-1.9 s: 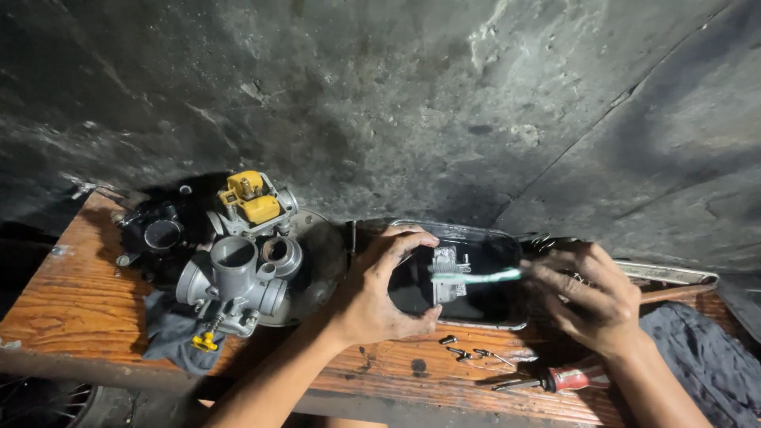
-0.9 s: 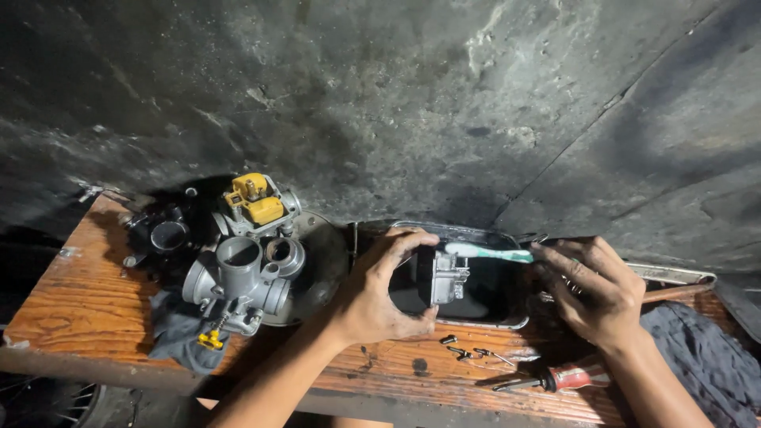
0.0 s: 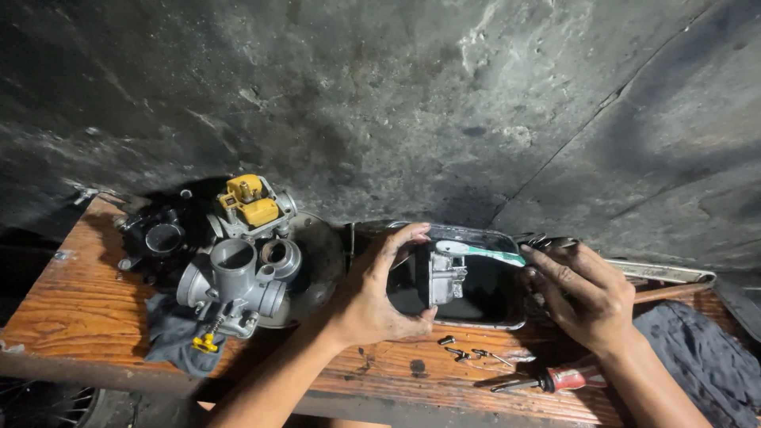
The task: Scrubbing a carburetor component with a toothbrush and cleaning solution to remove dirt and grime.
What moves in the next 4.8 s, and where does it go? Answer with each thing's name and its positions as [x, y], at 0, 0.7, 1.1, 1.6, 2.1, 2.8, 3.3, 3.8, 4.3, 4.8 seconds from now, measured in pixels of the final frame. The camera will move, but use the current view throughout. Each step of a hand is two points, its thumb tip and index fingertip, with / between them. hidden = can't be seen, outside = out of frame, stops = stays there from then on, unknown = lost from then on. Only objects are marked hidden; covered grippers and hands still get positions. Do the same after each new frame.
gray metal carburetor float bowl: [445, 277] [443, 275] [444, 273] [442, 271] [443, 273] [443, 270] [442, 265] [440, 260] [427, 248] [427, 248]
green and white toothbrush: [485, 252] [483, 266] [487, 258] [481, 268] [481, 265] [481, 262] [480, 277] [487, 271] [499, 276] [488, 276]
left hand: [431, 310]/[423, 227] [433, 305]/[422, 228] [436, 304]/[431, 242] [435, 304]/[428, 243] [436, 304]/[430, 243] [437, 303]/[428, 242] [438, 301]/[425, 239] [440, 297]/[419, 232] [430, 285]/[399, 220] [431, 283]/[400, 221]
right hand: [532, 268]/[529, 253] [534, 277]/[526, 259] [540, 272]/[529, 255] [530, 276]/[523, 258] [532, 269]/[523, 254] [535, 275]/[523, 256] [527, 283]/[521, 265] [533, 279]/[529, 262] [546, 279]/[577, 295] [519, 288]/[553, 288]

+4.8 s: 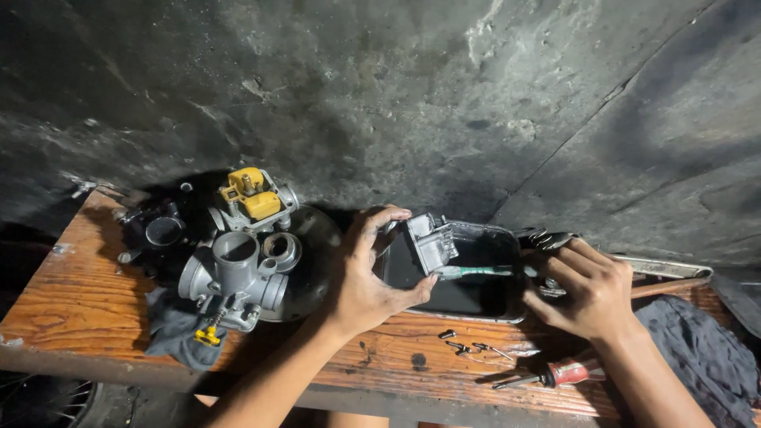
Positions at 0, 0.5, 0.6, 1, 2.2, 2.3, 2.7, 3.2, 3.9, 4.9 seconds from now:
gray metal carburetor float bowl: [430, 243] [441, 256] [439, 253] [435, 250] [446, 260] [442, 257] [440, 252] [441, 257] [449, 264] [447, 263]
green and white toothbrush: [490, 271] [503, 258] [501, 271] [506, 256] [494, 263] [498, 254] [498, 259] [502, 255] [502, 264] [497, 268]
left hand: [434, 278]/[404, 216] [440, 295]/[422, 227] [438, 289]/[418, 223] [435, 286]/[408, 220] [446, 294]/[433, 241] [442, 287]/[432, 239] [436, 279]/[435, 246] [442, 287]/[433, 244] [451, 297]/[434, 244] [448, 297]/[426, 240]
right hand: [521, 283]/[554, 284] [544, 265]/[549, 254] [543, 272]/[545, 263] [545, 263]/[548, 254] [539, 273]/[539, 260] [543, 268]/[548, 256] [544, 272]/[546, 260] [548, 268]/[553, 255] [542, 271]/[548, 262] [538, 275]/[544, 266]

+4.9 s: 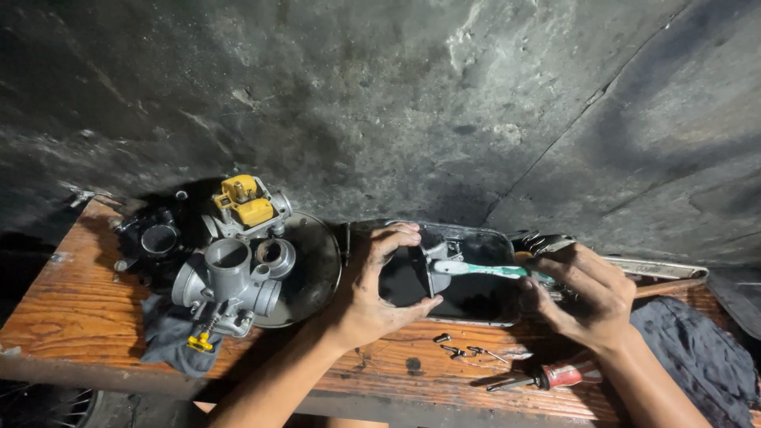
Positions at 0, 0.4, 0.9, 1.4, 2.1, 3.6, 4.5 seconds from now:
gray metal carburetor float bowl: [438, 265] [434, 264] [435, 265] [439, 268] [410, 241] [430, 253] [435, 258]
green and white toothbrush: [490, 270] [488, 266] [496, 254] [480, 278] [491, 253] [486, 270] [481, 282]
left hand: [439, 299]/[416, 243] [437, 294]/[417, 244] [435, 291]/[419, 247] [438, 299]/[425, 249] [421, 271]/[389, 219] [434, 289]/[410, 231] [437, 299]/[417, 237]
right hand: [530, 276]/[536, 267] [530, 277]/[535, 263] [537, 265]/[544, 259] [522, 285]/[527, 273] [523, 269]/[537, 260] [520, 281]/[528, 264] [515, 292]/[526, 273]

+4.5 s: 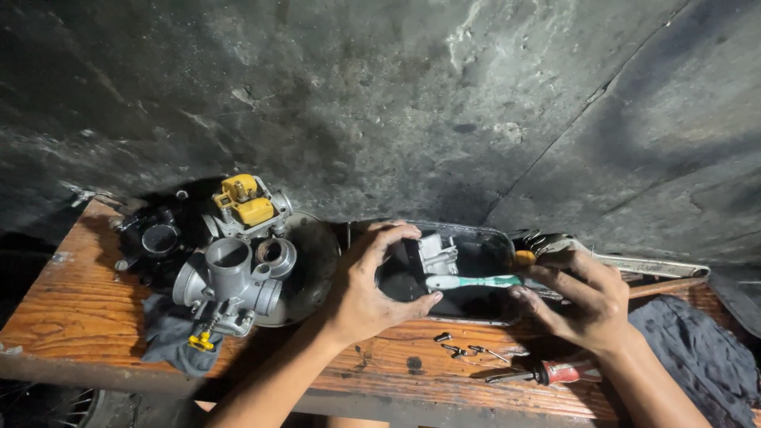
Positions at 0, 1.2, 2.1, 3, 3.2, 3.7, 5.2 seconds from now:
gray metal carburetor float bowl: [435, 258] [431, 254] [431, 254] [424, 250] [428, 250] [423, 250] [444, 271]
green and white toothbrush: [482, 282] [498, 264] [496, 262] [502, 257] [500, 258] [502, 262] [492, 269]
left hand: [437, 299]/[417, 237] [433, 293]/[406, 228] [433, 292]/[405, 228] [428, 286]/[398, 225] [431, 287]/[405, 224] [429, 286]/[399, 223] [446, 306]/[427, 240]
right hand: [516, 292]/[527, 272] [530, 274]/[549, 261] [530, 276]/[546, 258] [534, 266]/[547, 254] [531, 270]/[544, 256] [532, 275]/[552, 259] [522, 281]/[538, 260]

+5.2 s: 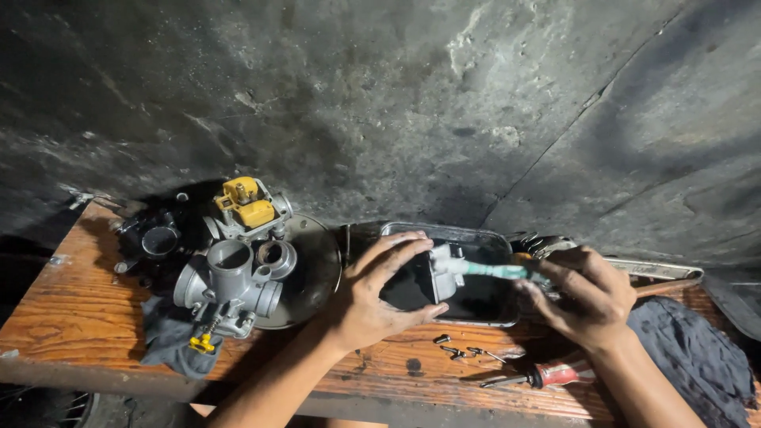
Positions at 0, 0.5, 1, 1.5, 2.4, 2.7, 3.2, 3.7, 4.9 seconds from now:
gray metal carburetor float bowl: [444, 272] [442, 270] [440, 266] [440, 262] [440, 238] [441, 246] [442, 247] [447, 258] [437, 257]
green and white toothbrush: [491, 271] [491, 270] [490, 271] [492, 270] [504, 271] [492, 275] [494, 276] [499, 265] [506, 258]
left hand: [446, 307]/[428, 242] [443, 302]/[429, 243] [433, 294]/[433, 251] [439, 293]/[434, 246] [442, 266]/[435, 221] [441, 277]/[430, 225] [445, 278]/[427, 225] [450, 292]/[430, 241] [438, 286]/[422, 246]
right hand: [520, 282]/[536, 262] [524, 280]/[539, 266] [519, 281]/[531, 265] [524, 281]/[540, 266] [536, 278]/[549, 267] [523, 291]/[553, 283] [524, 288]/[546, 282] [530, 278]/[540, 261] [544, 266]/[560, 252]

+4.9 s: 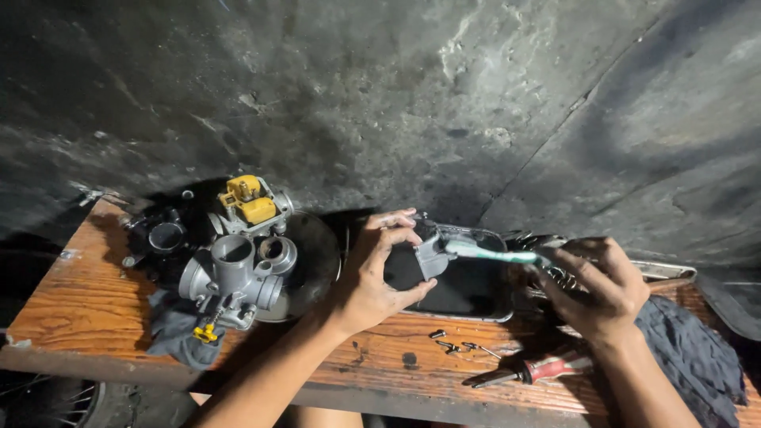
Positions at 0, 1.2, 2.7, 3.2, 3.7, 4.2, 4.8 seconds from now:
green and white toothbrush: [499, 256] [492, 271] [499, 263] [474, 281] [483, 267] [492, 256] [501, 249]
left hand: [433, 281]/[417, 243] [422, 267]/[421, 260] [432, 281]/[411, 248] [433, 286]/[417, 254] [428, 275]/[424, 255] [428, 274]/[429, 250] [429, 272]/[425, 241]
right hand: [536, 264]/[552, 250] [525, 277]/[541, 264] [529, 274]/[550, 260] [509, 288]/[527, 273] [515, 280]/[531, 266] [527, 271]/[536, 258] [534, 266]/[543, 257]

